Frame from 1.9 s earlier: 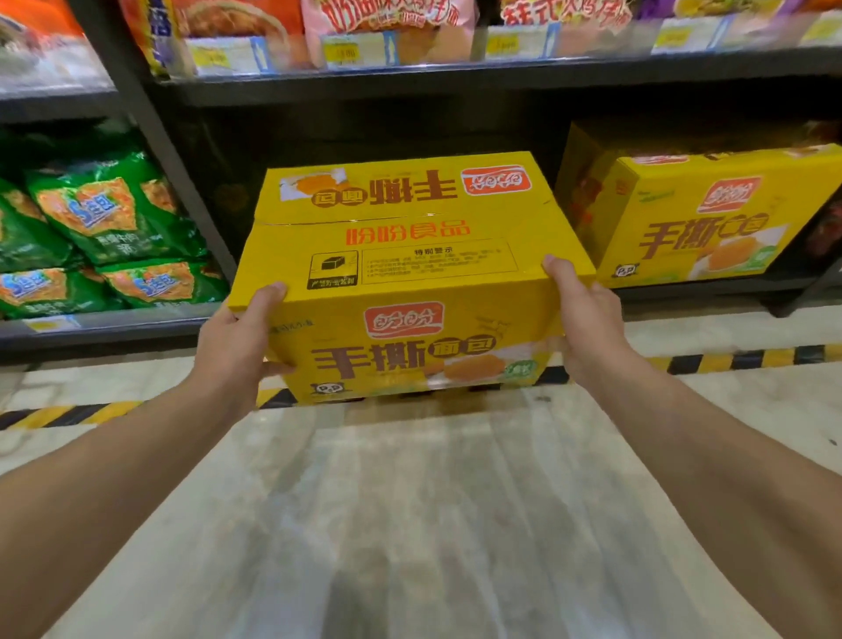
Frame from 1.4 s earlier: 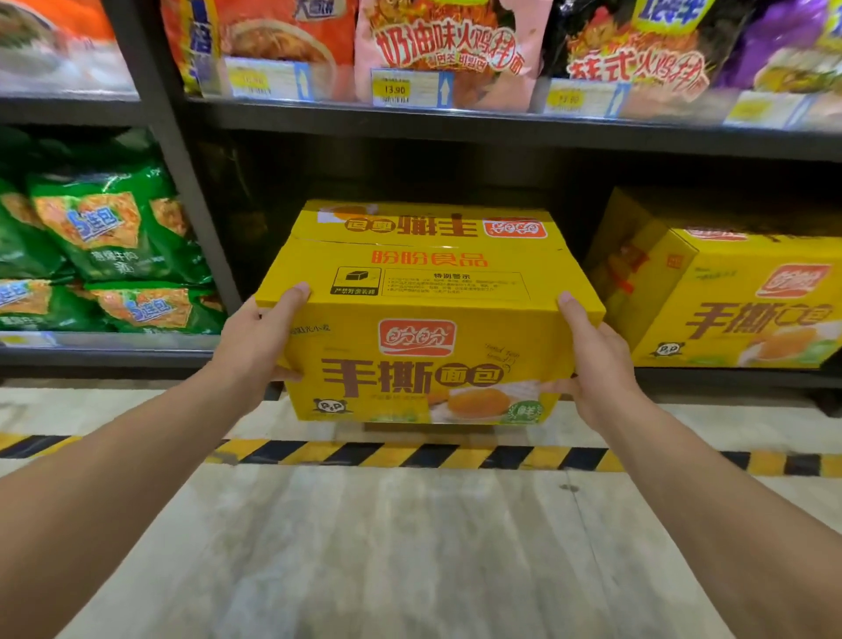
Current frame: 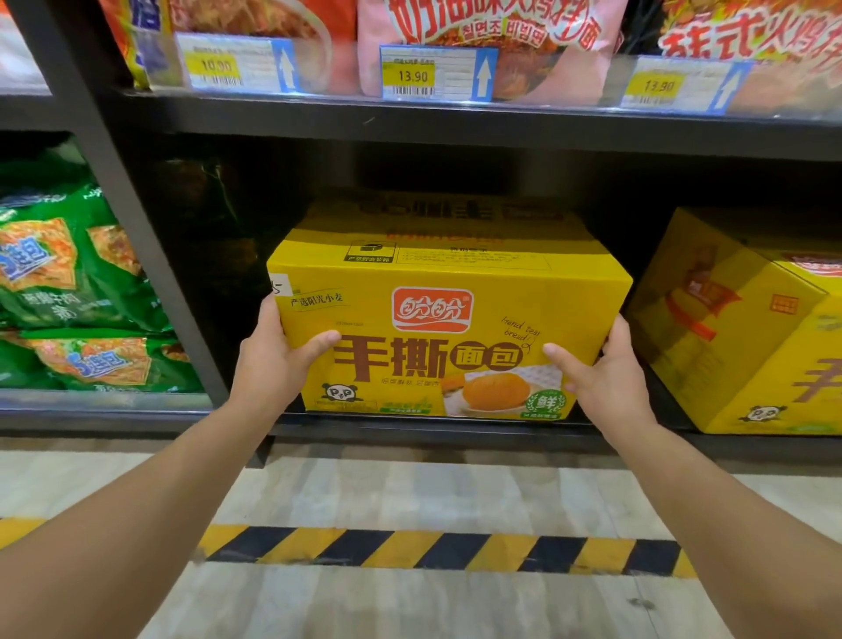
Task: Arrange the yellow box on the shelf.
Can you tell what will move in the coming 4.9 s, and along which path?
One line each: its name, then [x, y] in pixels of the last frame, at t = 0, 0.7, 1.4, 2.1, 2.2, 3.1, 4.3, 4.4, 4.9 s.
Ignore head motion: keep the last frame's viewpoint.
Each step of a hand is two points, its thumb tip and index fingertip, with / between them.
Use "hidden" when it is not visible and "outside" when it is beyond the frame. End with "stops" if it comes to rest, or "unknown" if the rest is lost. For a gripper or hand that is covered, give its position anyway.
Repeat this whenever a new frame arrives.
yellow bread carton with price sticker: [753, 323] [753, 323] [753, 323] [753, 323] [753, 323] [772, 326] outside outside outside
left hand: [334, 329]/[296, 295] [379, 432]/[349, 396] [555, 479]/[513, 428] outside/[823, 379] outside/[819, 383] outside/[791, 271] outside outside outside
right hand: [546, 345]/[591, 306] [523, 440]/[564, 408] [653, 504]/[697, 440] outside outside outside outside outside outside

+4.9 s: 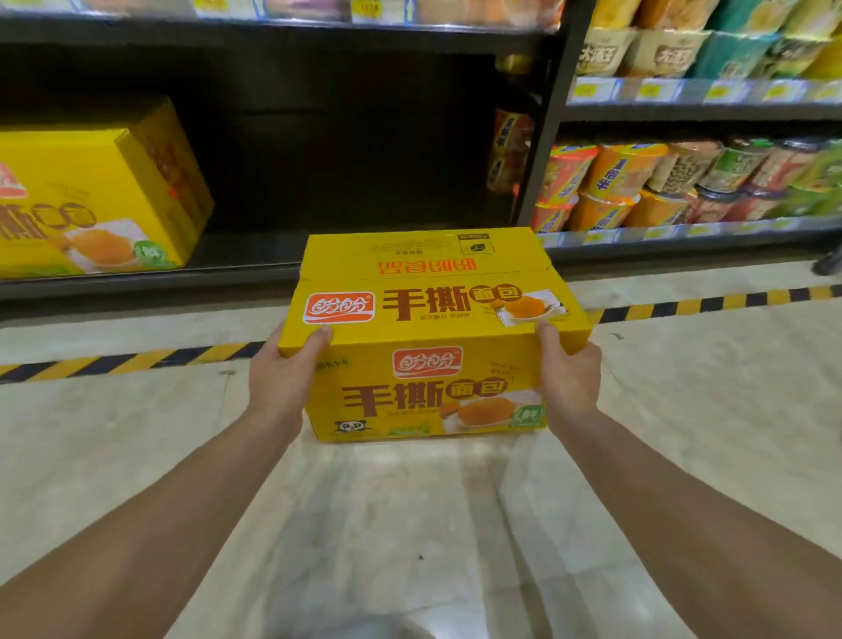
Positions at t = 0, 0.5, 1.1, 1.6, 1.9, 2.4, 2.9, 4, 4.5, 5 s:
yellow bread carton with price sticker: [430, 332] [436, 335] [442, 351] [422, 344] [411, 349] [413, 352] [440, 355] [457, 358] [451, 357] [464, 360]
left hand: [323, 320]/[313, 315] [329, 329]/[309, 318] [363, 367]/[326, 362] [297, 315]/[261, 318] [308, 331]/[290, 321] [313, 338]/[292, 334] [366, 380]/[332, 381] [377, 351]/[328, 332] [339, 324]/[325, 314] [360, 351]/[325, 358]
right hand: [547, 323]/[566, 340] [525, 340]/[557, 382] [405, 339]/[463, 382] [440, 355]/[458, 370] [461, 352]/[464, 356] [431, 398]/[452, 386] [516, 393]/[529, 426] [529, 407]/[532, 407] [569, 387]/[565, 389] [587, 387]/[595, 432]

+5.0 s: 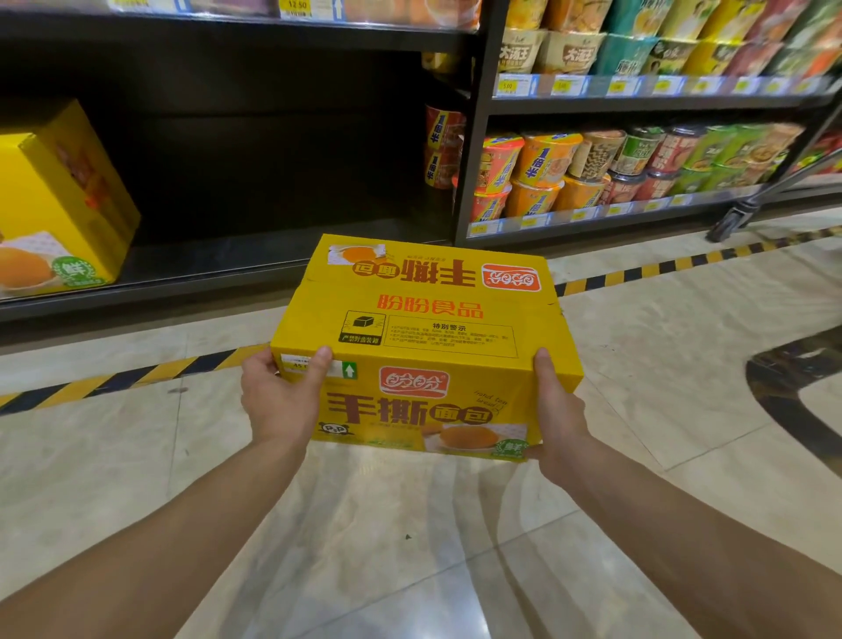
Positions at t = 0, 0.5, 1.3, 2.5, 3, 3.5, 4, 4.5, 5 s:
yellow bread carton with price sticker: [426, 343] [452, 348] [446, 348] [431, 345] [430, 346] [427, 348] [417, 319] [417, 272] [416, 278]
left hand: [328, 338]/[291, 351] [378, 389]/[325, 400] [367, 390]/[325, 371] [309, 350]/[313, 339] [327, 377]/[315, 366] [338, 387]/[310, 373] [311, 330]/[271, 293] [314, 271]/[291, 246] [312, 281]/[289, 255]
right hand: [541, 347]/[551, 389] [422, 340]/[443, 388] [467, 360]/[495, 371] [501, 350]/[523, 384] [522, 393]/[551, 382] [520, 401]/[531, 400] [531, 334]/[540, 312] [521, 275]/[527, 271] [523, 285]/[533, 279]

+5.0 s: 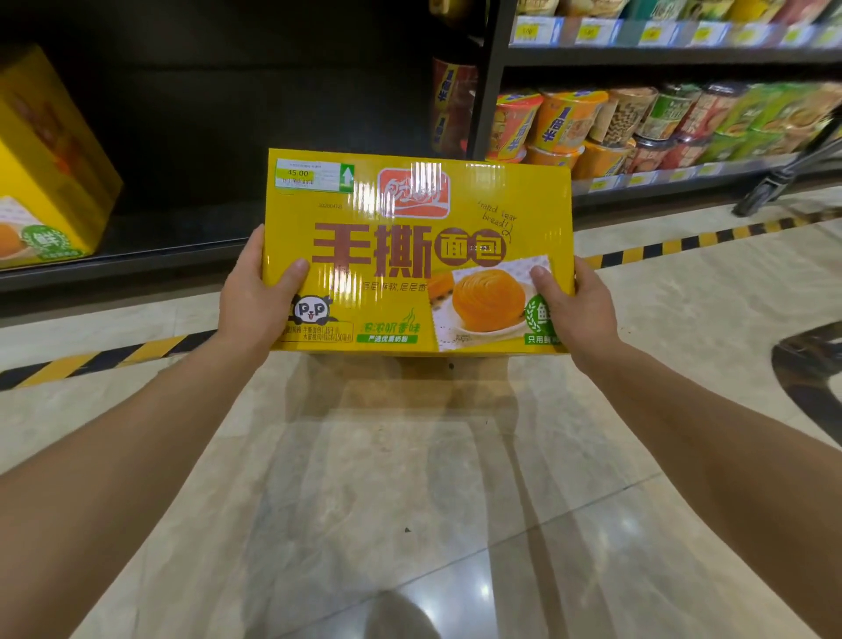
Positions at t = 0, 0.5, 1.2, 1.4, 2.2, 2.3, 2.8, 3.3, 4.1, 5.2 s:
yellow bread carton with price sticker: [418, 253] [418, 322] [418, 370] [418, 375] [379, 350] [353, 326] [228, 201] [289, 121] [293, 136] [289, 122]
left hand: [301, 255]/[275, 225] [295, 336]/[274, 300] [298, 468]/[258, 428] [311, 471]/[266, 412] [221, 341]/[225, 330] [190, 313]/[194, 306] [32, 189]/[48, 186] [136, 111]/[140, 117] [208, 142]/[169, 135] [212, 133]/[166, 119]
right hand: [540, 262]/[550, 255] [543, 342]/[557, 313] [533, 467]/[562, 420] [532, 459]/[551, 404] [531, 341]/[532, 347] [508, 315]/[511, 322] [391, 179]/[422, 199] [406, 91]/[413, 101] [384, 141]/[402, 127] [369, 124]/[392, 106]

